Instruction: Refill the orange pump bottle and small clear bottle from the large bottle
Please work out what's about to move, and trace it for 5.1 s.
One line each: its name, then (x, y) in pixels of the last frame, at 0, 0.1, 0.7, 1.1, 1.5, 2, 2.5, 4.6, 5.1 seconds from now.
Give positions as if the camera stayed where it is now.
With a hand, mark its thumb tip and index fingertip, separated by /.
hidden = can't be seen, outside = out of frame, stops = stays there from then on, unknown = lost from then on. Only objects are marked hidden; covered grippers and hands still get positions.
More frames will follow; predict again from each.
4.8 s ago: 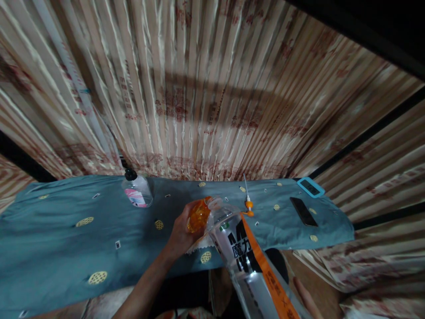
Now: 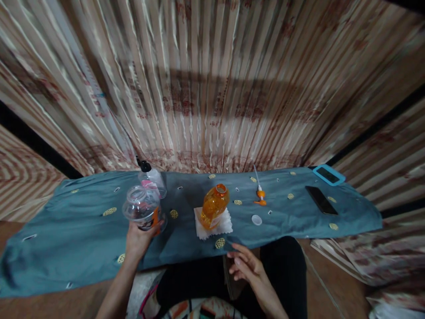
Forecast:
orange pump head with white tube: (261, 194) (261, 194) (262, 192) (269, 203) (328, 225) (304, 144) hidden (226, 180) (226, 182)
left hand: (161, 219)/(147, 212) (161, 219)/(145, 211) (185, 245)/(178, 230) (223, 215)/(208, 194) (221, 214)/(211, 196) stops
right hand: (237, 258)/(233, 247) (244, 248)/(241, 239) (256, 190)/(261, 188) (261, 199)/(261, 198) (322, 231)/(311, 219) (274, 172)/(270, 188) (200, 191)/(205, 194) (218, 193)/(219, 185) (220, 195)/(219, 185)

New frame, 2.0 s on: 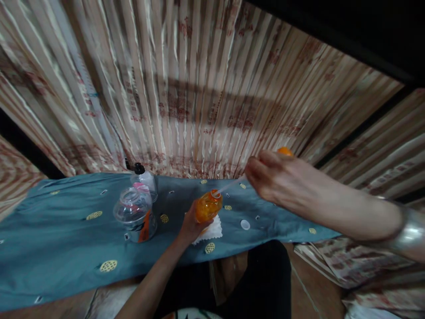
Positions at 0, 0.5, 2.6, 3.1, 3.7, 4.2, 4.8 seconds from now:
orange pump head with white tube: (284, 154) hidden (218, 184) stops
right hand: (260, 177)/(257, 191) (194, 194)/(199, 197) (210, 196)/(212, 189) stops

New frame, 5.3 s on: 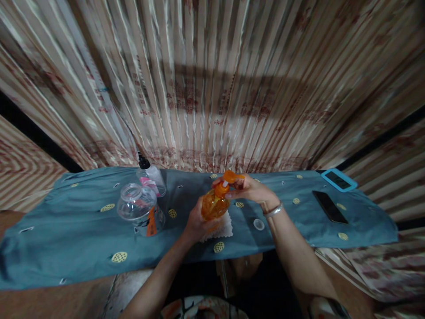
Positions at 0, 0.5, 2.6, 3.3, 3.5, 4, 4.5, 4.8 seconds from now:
right hand: (224, 198)/(216, 187) (216, 196)/(219, 181) (217, 196)/(219, 185) (221, 199)/(220, 182) (221, 197)/(217, 185) (217, 194)/(222, 183) (218, 200)/(224, 178) (219, 194)/(222, 185)

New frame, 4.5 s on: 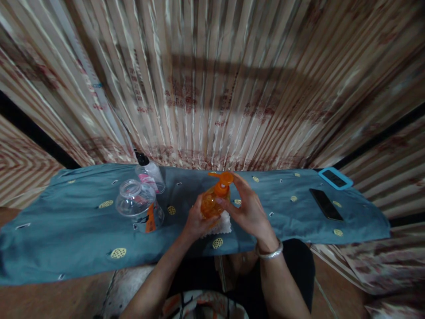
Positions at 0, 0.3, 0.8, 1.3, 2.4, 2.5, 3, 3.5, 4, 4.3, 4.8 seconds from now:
right hand: (218, 197)/(223, 175) (218, 191)/(221, 182) (218, 194)/(219, 182) (218, 196)/(218, 186) (218, 194)/(219, 180) (214, 192)/(222, 178) (212, 191)/(219, 180) (214, 191)/(219, 182) (216, 192)/(217, 182) (215, 191)/(218, 182) (213, 191)/(214, 180)

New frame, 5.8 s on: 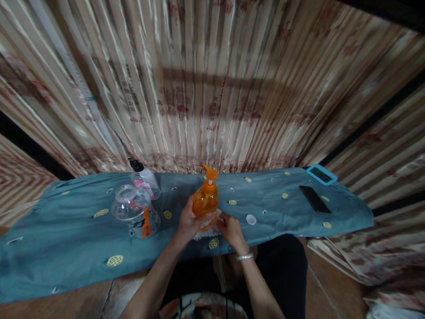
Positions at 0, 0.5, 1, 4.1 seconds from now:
orange pump head with white tube: (211, 178) (212, 177) (207, 179) (207, 169)
white tissue: (211, 229) (228, 208) (211, 199) (210, 222)
right hand: (214, 220)/(217, 220) (232, 205)/(226, 202) (205, 218)/(206, 205) (214, 196)/(204, 195)

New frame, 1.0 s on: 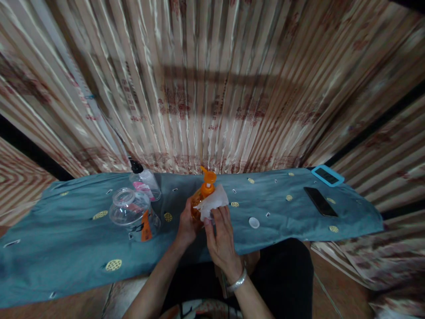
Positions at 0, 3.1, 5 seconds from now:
orange pump head with white tube: (209, 181) (209, 171) (203, 187)
white tissue: (213, 203) (211, 226) (211, 206)
left hand: (211, 214)/(201, 197) (212, 210)/(201, 194) (204, 219)/(188, 190)
right hand: (207, 223)/(207, 209) (216, 198)/(206, 196) (202, 181)/(197, 182)

